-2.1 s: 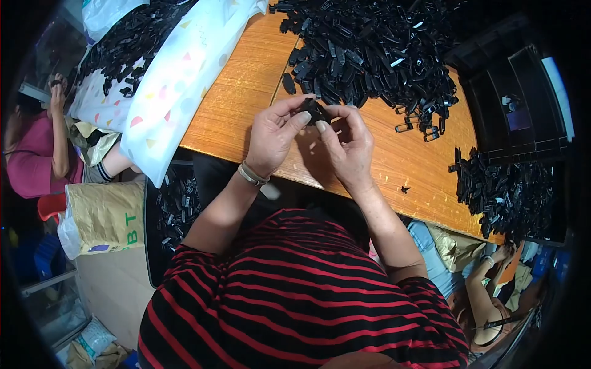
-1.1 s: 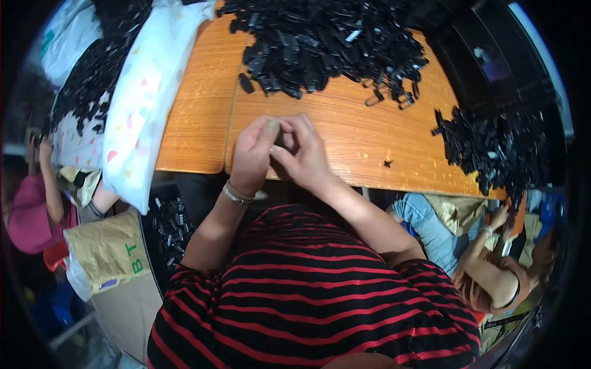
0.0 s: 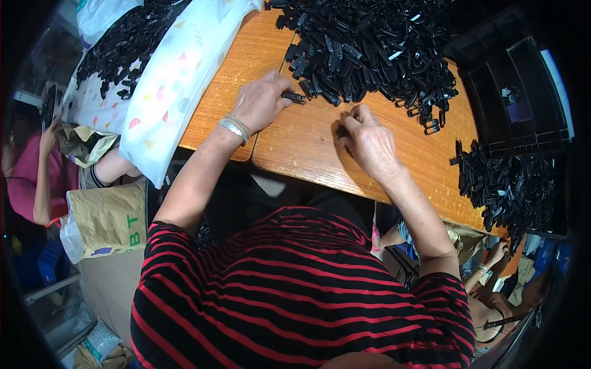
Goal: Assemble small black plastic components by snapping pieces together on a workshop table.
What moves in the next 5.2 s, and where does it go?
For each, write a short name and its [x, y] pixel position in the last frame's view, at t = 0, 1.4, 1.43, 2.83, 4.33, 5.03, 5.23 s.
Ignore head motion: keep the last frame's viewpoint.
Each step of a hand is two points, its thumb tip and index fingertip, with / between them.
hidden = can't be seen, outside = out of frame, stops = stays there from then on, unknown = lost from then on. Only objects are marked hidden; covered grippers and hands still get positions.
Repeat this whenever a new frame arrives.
black plastic clip body: [293, 97] [305, 112] [305, 112] hidden hidden hidden hidden
black plastic loop frame: [344, 120] [318, 116] [318, 116] hidden hidden hidden hidden
black plastic clip body: hidden [307, 89] [307, 89] [307, 89] [304, 113] [308, 111] [310, 112]
black plastic loop frame: hidden hidden hidden hidden [339, 113] [320, 115] [325, 115]
left hand: [288, 100]/[287, 90] [304, 117]/[307, 106] [304, 117]/[307, 105] [214, 208]/[215, 198] [304, 121]/[305, 109] [307, 117]/[312, 106] [307, 118]/[312, 105]
right hand: [345, 137]/[345, 123] [318, 123]/[324, 110] [318, 123]/[323, 110] [411, 113]/[413, 100] [354, 117]/[354, 110] [324, 123]/[323, 104] [324, 125]/[327, 106]

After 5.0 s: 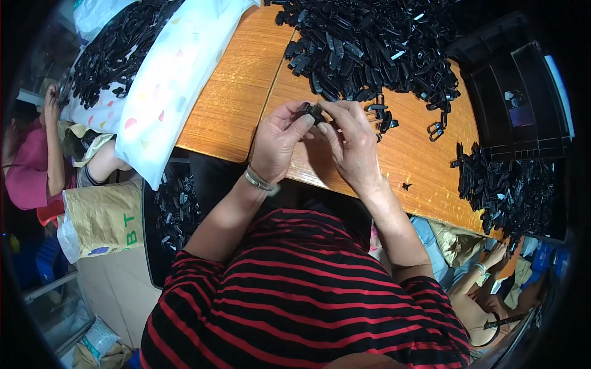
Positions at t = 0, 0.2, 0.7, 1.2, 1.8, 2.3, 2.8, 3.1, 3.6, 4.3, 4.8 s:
black plastic clip body: [307, 112] [310, 112] [309, 118] [307, 133] hidden hidden hidden hidden hidden hidden hidden
black plastic clip body: hidden hidden hidden hidden [314, 87] [308, 88] [302, 103] [309, 108] [308, 122] hidden hidden
black plastic loop frame: hidden hidden hidden [345, 114] [336, 112] [339, 120] [331, 112] [322, 112] [318, 129] hidden hidden
black plastic loop frame: hidden hidden hidden [362, 137] hidden hidden hidden hidden hidden hidden [353, 128]
left hand: [307, 118]/[312, 106] [307, 118]/[312, 105] [308, 126]/[312, 107] [301, 116]/[316, 125] [310, 86]/[317, 79] [302, 84]/[302, 79] [298, 104]/[303, 97] [303, 113]/[308, 102] [309, 123]/[315, 111] [205, 189]/[202, 180] [323, 89]/[332, 81]
right hand: [324, 124]/[323, 104] [324, 126]/[327, 107] [316, 133]/[320, 116] [297, 146]/[308, 120] [340, 122]/[339, 109] [329, 127]/[334, 113] [330, 126]/[336, 117] [321, 121]/[329, 112] [309, 135]/[325, 119] [335, 154]/[336, 140] [360, 132]/[359, 121]

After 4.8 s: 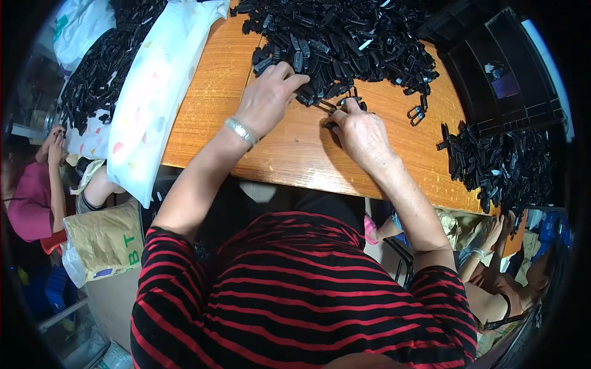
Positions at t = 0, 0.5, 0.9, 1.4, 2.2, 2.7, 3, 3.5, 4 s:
black plastic clip body: hidden [280, 116] [283, 115] [292, 116] hidden hidden hidden hidden hidden
black plastic loop frame: [330, 125] [306, 142] [313, 137] [305, 120] hidden hidden hidden hidden hidden
black plastic clip body: [305, 95] [295, 125] [295, 125] [295, 125] [295, 125] [296, 122] [303, 124] [289, 109] [291, 114]
black plastic loop frame: [325, 106] [325, 106] [325, 106] [325, 106] [325, 106] [322, 103] [324, 105] [303, 116] [304, 119]
left hand: [295, 90]/[303, 80] [279, 100]/[287, 95] [286, 119]/[277, 110] [288, 120]/[290, 108] [284, 126]/[294, 136] [303, 123]/[292, 121] [307, 130]/[297, 118] [293, 117]/[295, 108] [293, 124]/[294, 110]
right hand: [338, 127]/[336, 117] [313, 151]/[311, 139] [317, 146]/[318, 132] [305, 131]/[309, 116] [279, 152]/[292, 125] [324, 110]/[328, 97] [326, 107]/[327, 94] [310, 128]/[311, 114] [305, 128]/[306, 114]

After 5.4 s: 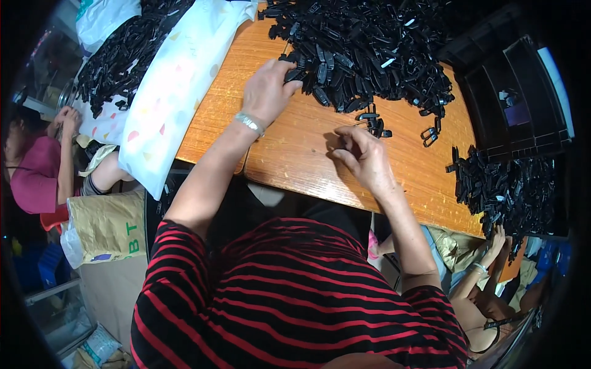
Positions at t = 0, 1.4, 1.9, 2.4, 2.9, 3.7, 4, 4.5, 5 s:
black plastic clip body: [293, 75] [307, 123] [306, 128] [307, 150] hidden hidden hidden hidden hidden
black plastic loop frame: [344, 140] [323, 125] [317, 135] hidden hidden hidden hidden hidden hidden
black plastic clip body: hidden [310, 106] [310, 106] [310, 106] [308, 111] [308, 115] [317, 116] [312, 118] [305, 148]
black plastic loop frame: hidden hidden [365, 125] [365, 125] [362, 127] [349, 120] [327, 117] [322, 124] hidden
left hand: [295, 82]/[292, 68] [306, 128]/[311, 114] [307, 137]/[312, 120] [303, 133]/[315, 147] [300, 111]/[310, 105] [303, 124]/[302, 111] [314, 126]/[319, 115] [310, 125]/[313, 114] [300, 137]/[310, 138]
right hand: [338, 152]/[339, 133] [322, 137]/[328, 125] [313, 142]/[318, 131] [294, 160]/[309, 135] [366, 136]/[366, 120] [347, 123]/[353, 111] [326, 125]/[330, 113] [322, 131]/[325, 118] [296, 158]/[307, 134]

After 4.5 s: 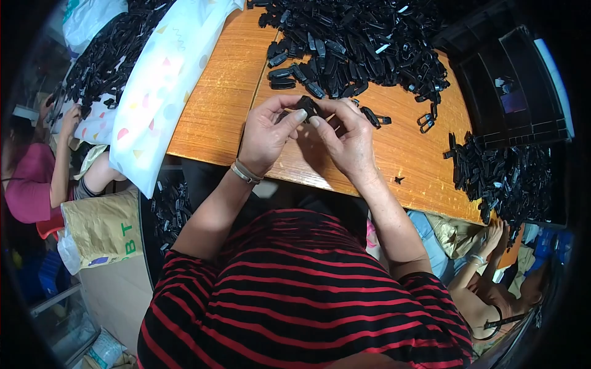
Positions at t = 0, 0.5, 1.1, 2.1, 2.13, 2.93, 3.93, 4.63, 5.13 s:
black plastic clip body: [305, 106] [298, 137] hidden hidden hidden hidden hidden hidden hidden
black plastic clip body: [283, 84] [283, 84] [283, 84] [291, 98] [291, 99] [297, 111] [300, 117] [304, 126] [306, 134]
black plastic loop frame: hidden [350, 109] hidden [348, 112] [348, 112] [322, 128] [312, 122] hidden hidden
black plastic loop frame: hidden hidden hidden [346, 102] [346, 102] [334, 113] stops
left hand: [302, 113]/[305, 102] [293, 126]/[303, 127] [177, 196]/[175, 188] [291, 103]/[283, 96] [291, 105]/[283, 97] [297, 114]/[298, 99] [299, 123]/[303, 107] [310, 130]/[303, 101] [310, 139]/[316, 129]
right hand: [315, 119]/[317, 106] [289, 148]/[300, 122] [327, 116]/[336, 105] [355, 118]/[361, 109] [356, 119]/[361, 110] [335, 138]/[331, 127] [311, 131]/[315, 116] [307, 137]/[320, 120] [297, 144]/[306, 114]

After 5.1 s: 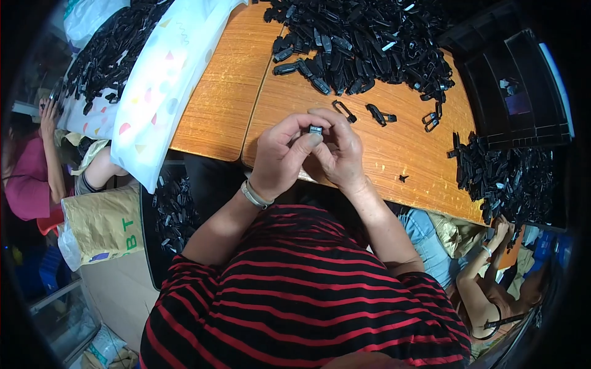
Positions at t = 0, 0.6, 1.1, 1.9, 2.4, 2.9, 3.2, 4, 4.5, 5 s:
black plastic clip body: [315, 130] [302, 127] hidden hidden hidden hidden hidden hidden hidden hidden
black plastic clip body: [285, 68] [285, 68] [285, 68] [289, 69] [301, 96] [306, 97] [310, 97] [308, 125] hidden hidden
black plastic loop frame: [344, 111] [344, 111] [344, 111] [335, 123] [333, 105] [316, 98] [319, 96] hidden hidden hidden
left hand: [316, 135]/[322, 125] [300, 127]/[312, 122] [244, 150]/[254, 147] [285, 75]/[284, 64] [294, 96]/[299, 88] [301, 103]/[305, 90] [305, 106]/[309, 92] [306, 120]/[314, 123] [306, 90]/[306, 98] [297, 70]/[304, 61]
right hand: [302, 140]/[312, 110] [295, 144]/[303, 109] [275, 167]/[270, 138] [339, 129]/[339, 122] [329, 117]/[331, 103] [319, 110]/[323, 96] [321, 108]/[323, 94] [297, 139]/[313, 113] [356, 111]/[369, 100] [365, 121]/[376, 118]

